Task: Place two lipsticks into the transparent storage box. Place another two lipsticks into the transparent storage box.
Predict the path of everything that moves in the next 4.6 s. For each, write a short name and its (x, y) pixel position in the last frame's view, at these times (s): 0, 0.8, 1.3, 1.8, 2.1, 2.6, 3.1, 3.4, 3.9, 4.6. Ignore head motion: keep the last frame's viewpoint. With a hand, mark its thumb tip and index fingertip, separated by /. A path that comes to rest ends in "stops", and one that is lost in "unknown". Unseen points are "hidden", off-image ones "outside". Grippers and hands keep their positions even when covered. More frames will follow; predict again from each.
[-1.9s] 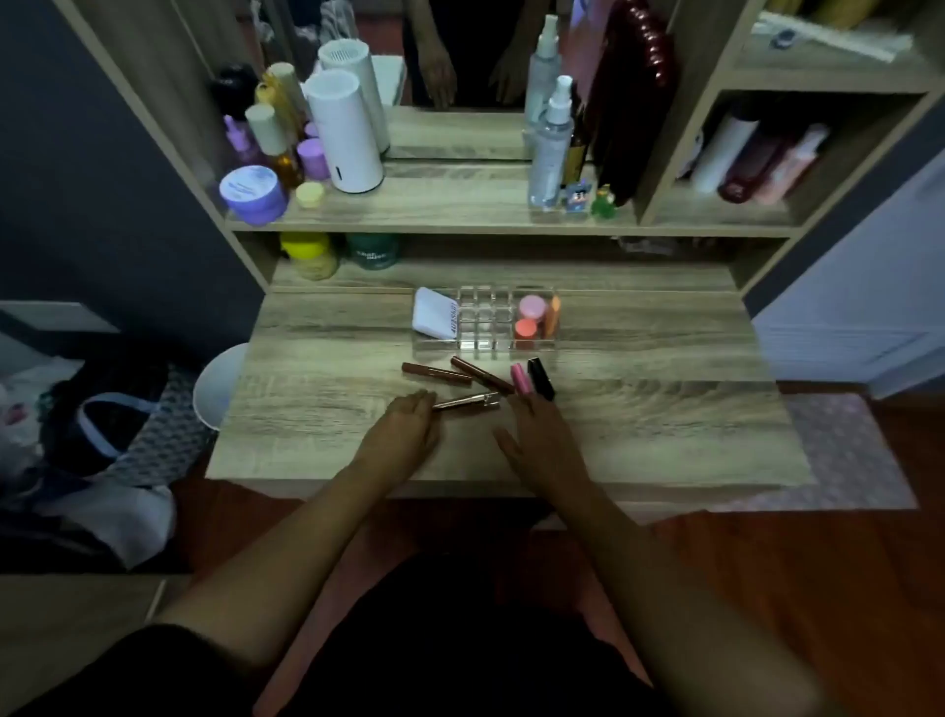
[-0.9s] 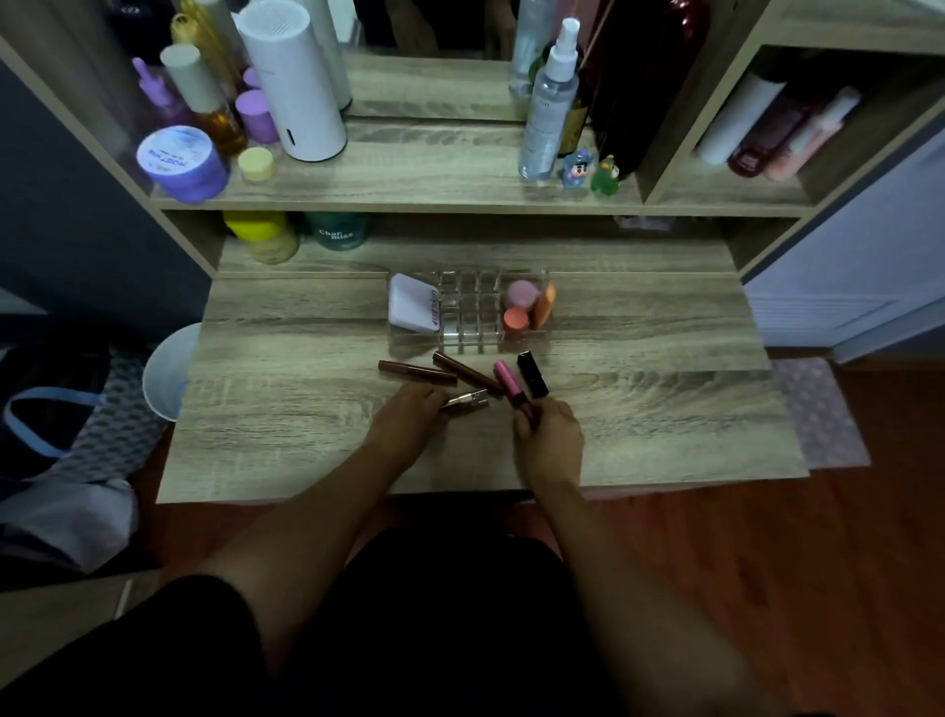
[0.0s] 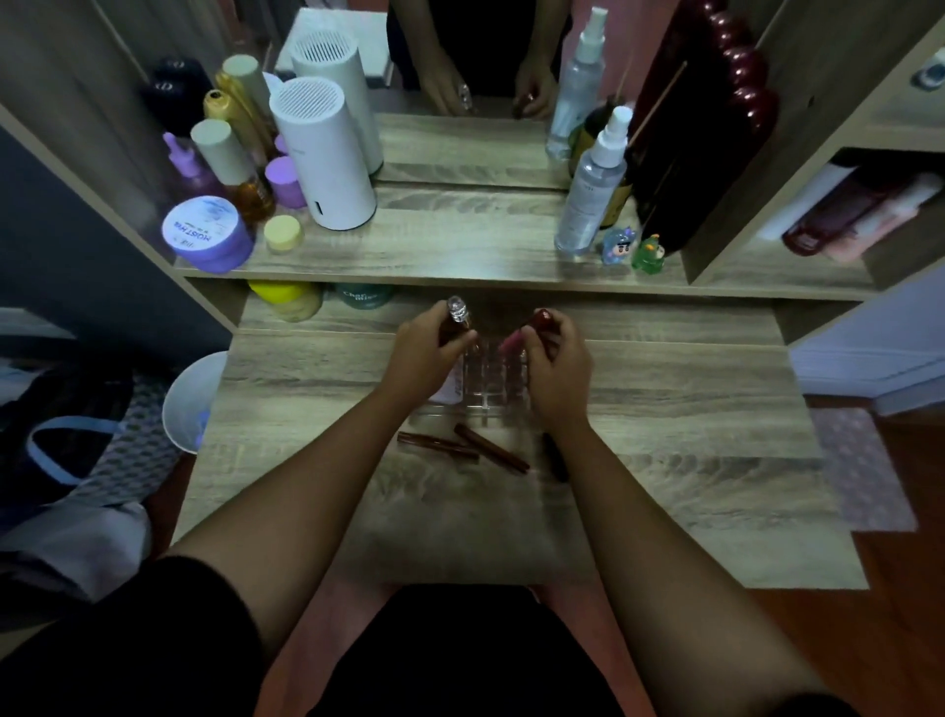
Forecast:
silver-capped lipstick: (455, 318) (473, 340) (475, 336) stops
pink and dark red lipstick: (527, 331) (503, 344) (498, 345) stops
slim brown lipstick: (439, 446) (439, 446) (439, 446) (448, 452) (446, 450) (460, 397) (466, 351) (465, 346) (462, 356) (462, 355)
slim brown lipstick: (492, 448) (492, 448) (492, 448) (488, 448) (487, 445) (532, 398) (537, 384) (540, 368) (516, 348) (506, 363)
left hand: (469, 334)/(461, 320) (465, 349)/(465, 334) (465, 354)/(469, 326) (437, 463)/(446, 441) (434, 451)/(445, 434) (472, 408)/(467, 395) (481, 361)/(469, 342) (476, 357)/(472, 340) (463, 372)/(470, 351) (473, 365)/(462, 349)
right hand: (525, 332)/(535, 319) (507, 359)/(507, 335) (504, 366)/(517, 332) (501, 474)/(510, 446) (506, 461)/(509, 448) (537, 401)/(547, 395) (537, 391)/(535, 384) (523, 368)/(529, 355) (507, 345)/(510, 341) (505, 380)/(501, 359)

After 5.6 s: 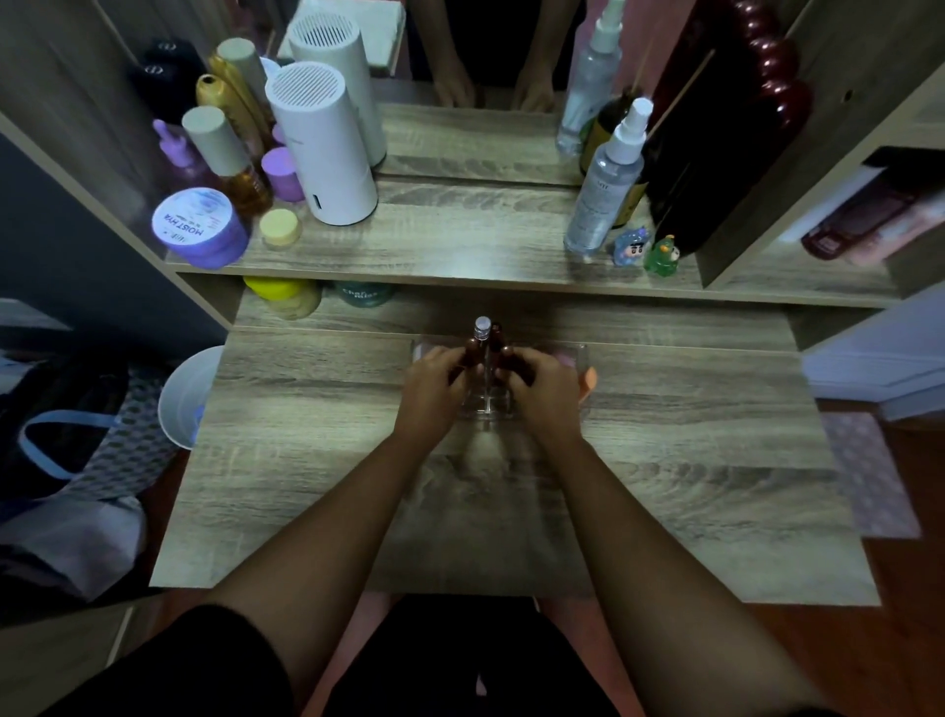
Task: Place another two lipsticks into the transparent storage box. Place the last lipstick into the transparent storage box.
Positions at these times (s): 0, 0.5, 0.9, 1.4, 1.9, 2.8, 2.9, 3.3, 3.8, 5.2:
black lipstick: hidden hidden hidden hidden (567, 465) (545, 335) (538, 342) (530, 346) (529, 353) (536, 368)
left hand: (475, 368)/(475, 358) (473, 377)/(472, 366) (469, 378)/(466, 365) (469, 387)/(467, 374) (481, 495)/(487, 457) (478, 494)/(488, 453) (477, 496)/(488, 453) (479, 491)/(488, 450) (478, 495)/(487, 453) (407, 422)/(400, 415)
right hand: (510, 375)/(508, 348) (511, 376)/(508, 350) (512, 376)/(509, 346) (539, 426)/(551, 408) (560, 475)/(573, 459) (534, 347)/(543, 327) (532, 353)/(537, 332) (533, 358)/(534, 340) (541, 361)/(534, 348) (570, 436)/(617, 401)

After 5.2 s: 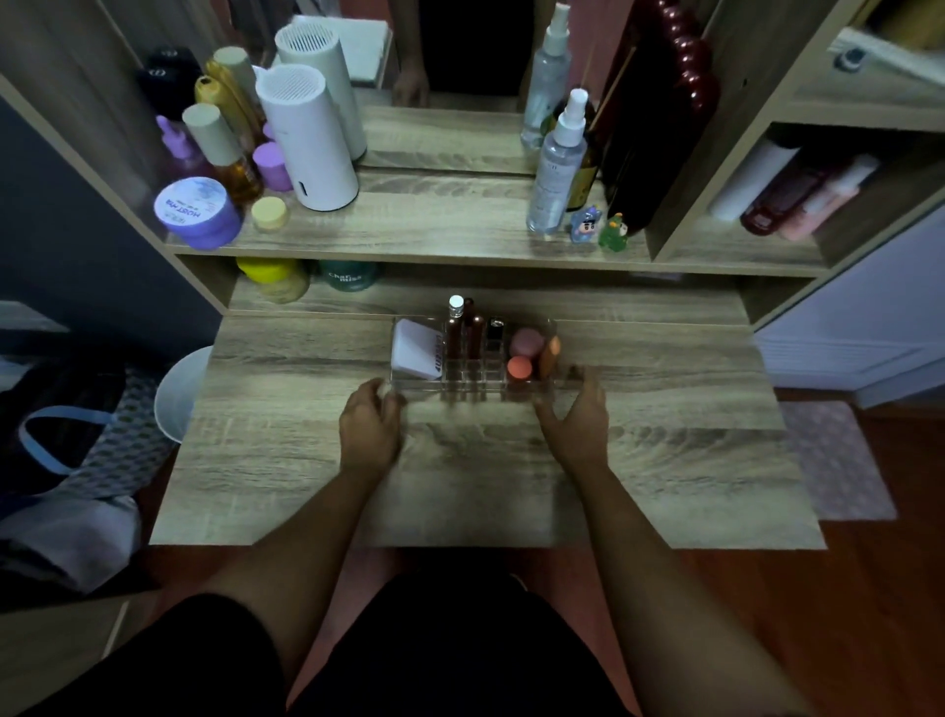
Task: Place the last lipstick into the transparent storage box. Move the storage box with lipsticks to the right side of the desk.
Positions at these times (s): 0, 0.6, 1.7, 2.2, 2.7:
transparent storage box: (474, 356) (475, 355) (495, 355) (551, 355) (616, 356)
left hand: (388, 389)/(382, 385) (390, 375)/(398, 371) (414, 375)/(420, 362) (474, 371)/(480, 357) (537, 370)/(541, 359)
right hand: (538, 399)/(581, 368) (536, 385)/(551, 359) (561, 387)/(574, 362) (621, 381)/(630, 363) (685, 383)/(688, 366)

